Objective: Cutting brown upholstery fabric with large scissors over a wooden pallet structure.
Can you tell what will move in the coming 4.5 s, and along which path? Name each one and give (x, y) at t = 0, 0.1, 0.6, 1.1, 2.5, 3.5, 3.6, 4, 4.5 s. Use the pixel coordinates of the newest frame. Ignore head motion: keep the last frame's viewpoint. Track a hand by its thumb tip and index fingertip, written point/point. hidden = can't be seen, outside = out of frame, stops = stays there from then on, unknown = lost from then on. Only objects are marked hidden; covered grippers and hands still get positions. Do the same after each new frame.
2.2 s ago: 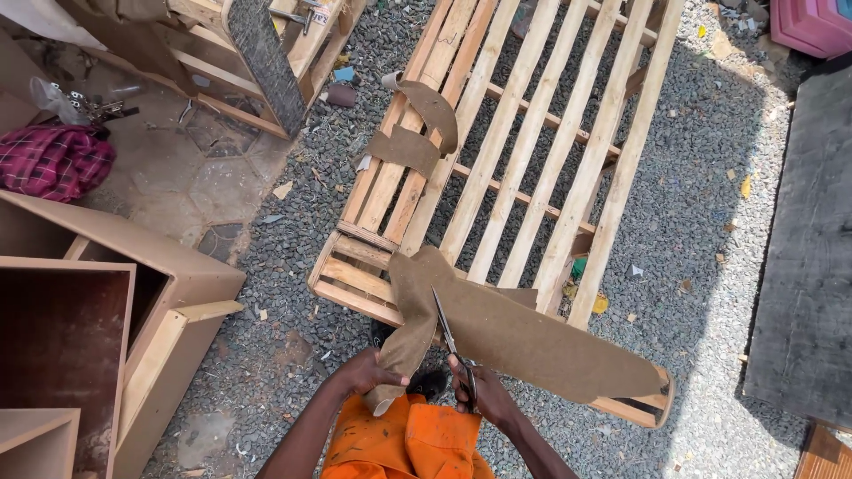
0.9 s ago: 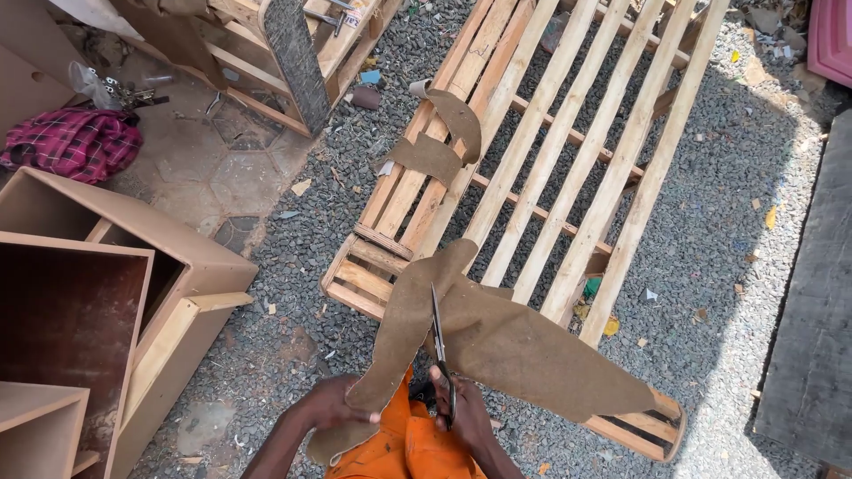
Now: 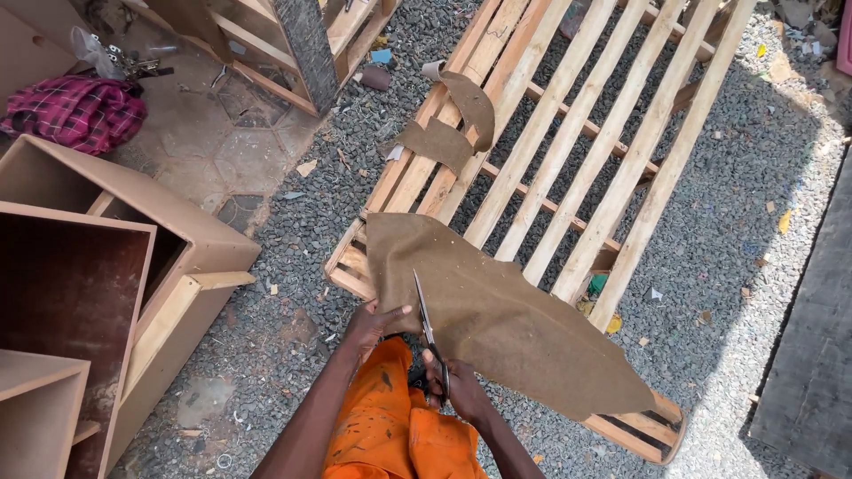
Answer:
large scissors: (430, 339) (430, 334) (423, 327) (411, 305) (420, 245) (488, 189) (489, 217) (505, 292) (600, 382)
large brown fabric piece: (495, 314) (490, 315) (478, 319) (475, 319) (488, 320) (501, 284) (501, 284) (501, 284) (501, 310)
brown fabric strip with white backing: hidden hidden hidden hidden hidden (374, 257) (373, 237) (496, 125) (442, 146)
left hand: (411, 309)/(384, 299) (412, 312)/(378, 305) (400, 309)/(402, 316) (393, 322)/(395, 332) (396, 313)/(397, 318) (389, 237)/(379, 233) (393, 182)/(396, 145) (485, 140)/(520, 106) (400, 309)/(371, 293)
right hand: (426, 354)/(433, 383) (426, 347)/(430, 378) (425, 344)/(422, 373) (407, 323)/(412, 354) (411, 249)/(422, 282) (483, 204)/(465, 231) (486, 230)/(467, 257) (501, 303)/(477, 329) (569, 375)/(565, 398)

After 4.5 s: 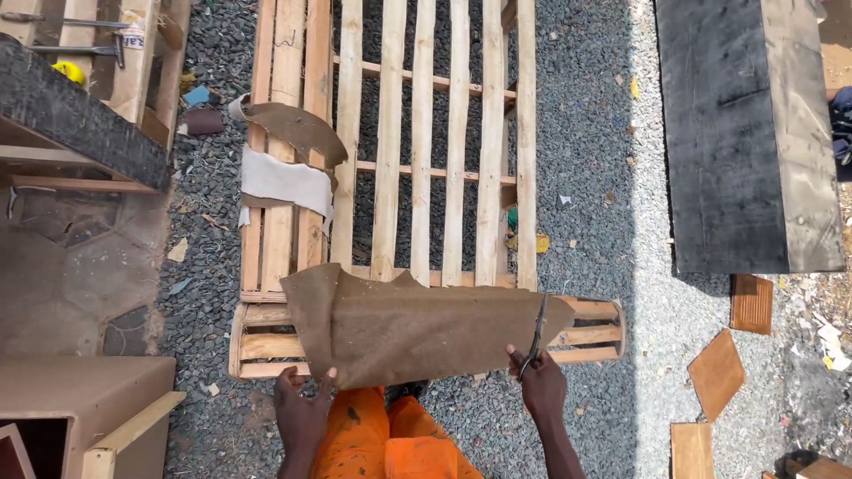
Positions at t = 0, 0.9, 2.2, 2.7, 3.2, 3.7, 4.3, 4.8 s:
large scissors: (537, 338) (597, 306) (626, 336) (643, 339) (710, 274) (655, 324) outside outside
large brown fabric piece: (419, 329) (485, 337) (531, 359) (537, 387) (590, 379) (545, 377) (551, 423) (548, 463)
left hand: (329, 371)/(293, 370) (399, 292)/(368, 288) (458, 389)/(432, 365) (465, 433)/(466, 421) (488, 353)/(484, 328) (478, 448)/(473, 431) outside/(464, 473) outside
right hand: (509, 347)/(516, 367) (572, 328)/(583, 337) (621, 364)/(622, 368) (631, 365)/(633, 369) (673, 295)/(677, 289) (634, 355)/(637, 355) outside outside

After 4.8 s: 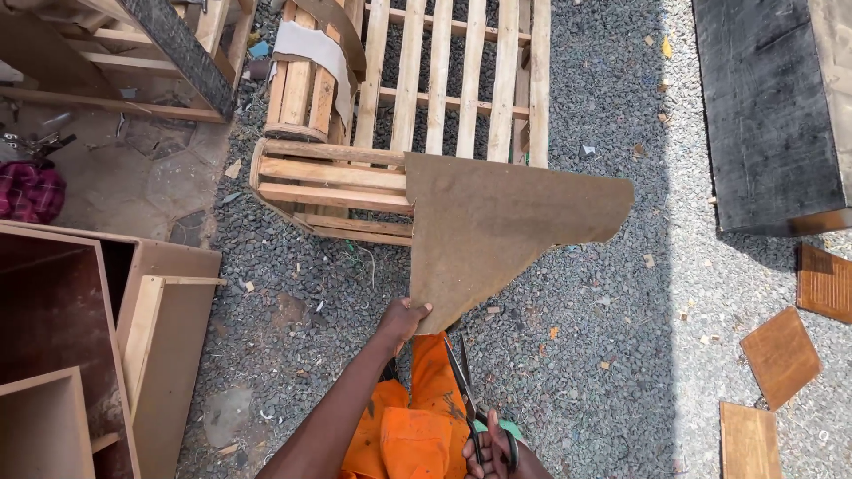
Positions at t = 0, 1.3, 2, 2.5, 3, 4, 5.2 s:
large scissors: (469, 403) (434, 377) (439, 351) (437, 329) (437, 311) (439, 267) (427, 208)
large brown fabric piece: (490, 226) (482, 226) (487, 227) (488, 222) (492, 220) (495, 212) (500, 210)
left hand: (430, 303)/(421, 301) (426, 325)/(412, 315) (429, 326)/(425, 328) (424, 331)/(407, 320) (418, 335)/(415, 330) (408, 335)/(403, 322) (421, 345)/(419, 349)
right hand: (490, 408)/(462, 451) (429, 386)/(430, 423) (438, 355)/(436, 393) (442, 327)/(432, 366) (440, 315)/(431, 353) (436, 269)/(441, 303) (428, 217)/(432, 246)

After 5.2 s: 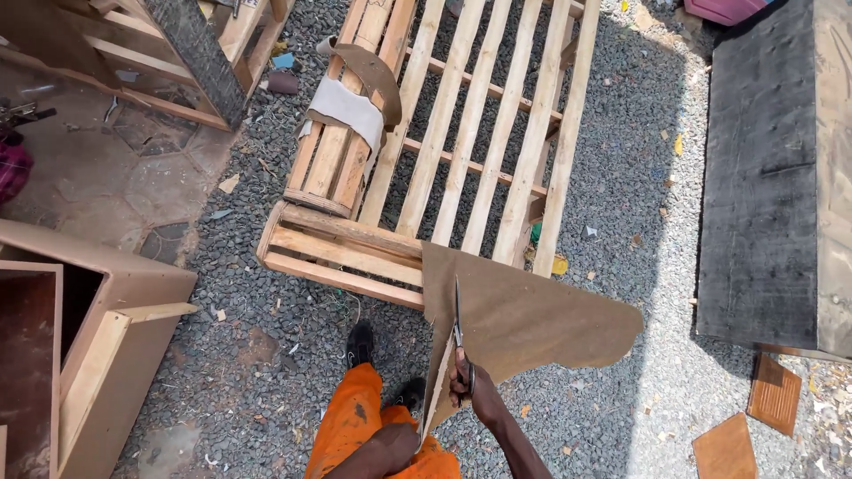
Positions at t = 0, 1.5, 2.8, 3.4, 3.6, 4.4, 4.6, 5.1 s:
large scissors: (458, 338) (443, 293) (449, 276) (425, 256) (411, 250) (398, 241) (395, 243) (388, 232)
large brown fabric piece: (516, 317) (513, 298) (513, 294) (503, 290) (492, 292) (495, 296) stops
left hand: (411, 451)/(407, 452) (406, 323)/(390, 296) (427, 299)/(419, 302) (405, 318)/(393, 314) (402, 328)/(385, 325) (399, 357)/(385, 349) (401, 360)/(379, 353) (403, 363)/(395, 365)
right hand: (458, 352)/(455, 381) (439, 306)/(451, 330) (450, 274)/(458, 310) (430, 258)/(425, 295) (418, 253)/(423, 290) (400, 247)/(403, 284) (392, 247)/(408, 276) (388, 230)/(398, 265)

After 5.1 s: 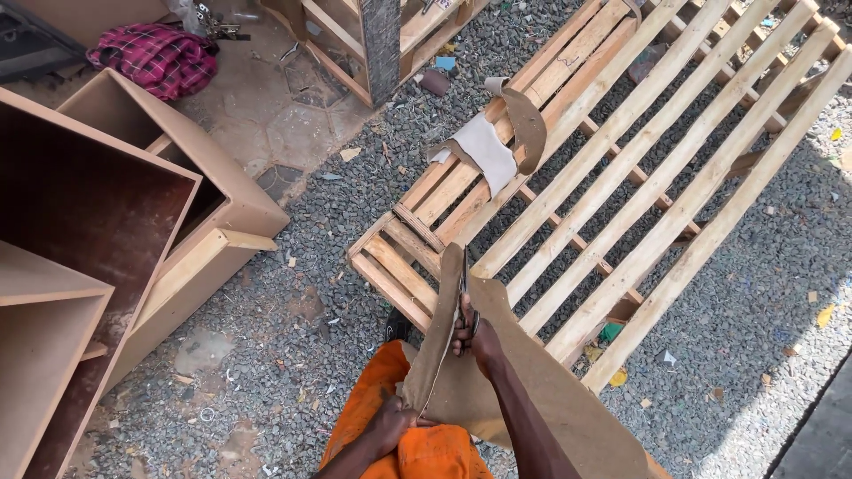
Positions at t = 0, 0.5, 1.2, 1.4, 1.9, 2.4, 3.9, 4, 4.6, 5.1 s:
large scissors: (465, 295) (471, 283) (523, 237) (585, 215) (565, 374) (574, 424) (683, 458) outside outside outside
large brown fabric piece: (539, 392) (499, 373) (494, 353) (501, 355) (525, 371) (525, 371) (550, 365) (548, 374) (512, 373) (492, 416)
brown fabric strip with white backing: hidden hidden (446, 313) (435, 316) (463, 88) (501, 154) stops
left hand: (418, 414)/(411, 412) (416, 423)/(409, 425) (414, 401)/(399, 402) (408, 351)/(411, 358) (502, 23)/outside (442, 282)/(438, 285) (455, 330)/(449, 322) (424, 346)/(419, 341) (425, 409)/(408, 395) (404, 436)/(389, 455)
right hand: (466, 294)/(459, 330) (474, 283)/(458, 316) (538, 234)/(525, 263) (601, 218)/(568, 240) (581, 380)/(544, 392) (570, 431)/(538, 444) (652, 463)/(657, 474) outside outside outside

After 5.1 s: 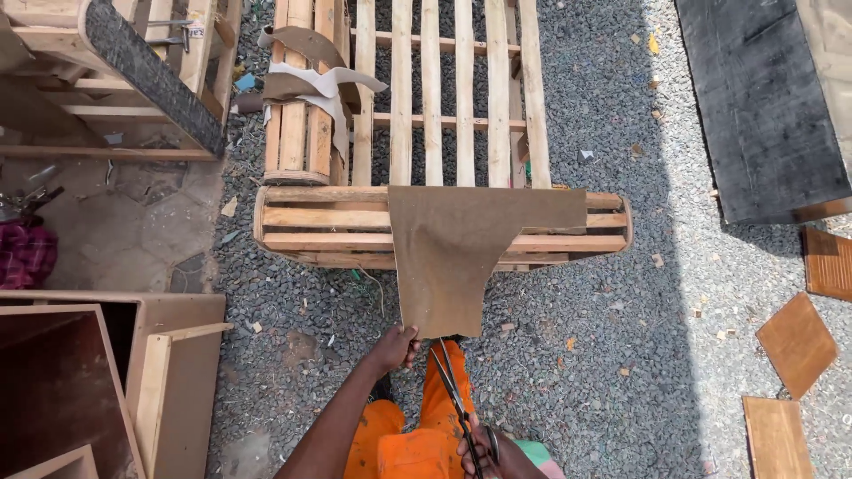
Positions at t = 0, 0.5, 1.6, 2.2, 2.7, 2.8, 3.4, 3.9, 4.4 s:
large scissors: (461, 412) (428, 376) (418, 372) (427, 327) (418, 288) (416, 290) (415, 270) (410, 244) (402, 227)
left hand: (419, 321)/(420, 342) (415, 333)/(413, 352) (408, 343)/(401, 358) (418, 351)/(419, 365) (418, 358)/(406, 380) (417, 361)/(406, 385) (420, 379)/(409, 402) (421, 385)/(428, 394) (423, 396)/(413, 413)
right hand: (475, 408)/(461, 448) (429, 381)/(415, 419) (408, 374)/(419, 412) (424, 326)/(426, 362) (422, 286)/(421, 330) (418, 283)/(422, 323) (412, 268)/(427, 302) (410, 245)/(424, 277) (405, 224)/(414, 260)

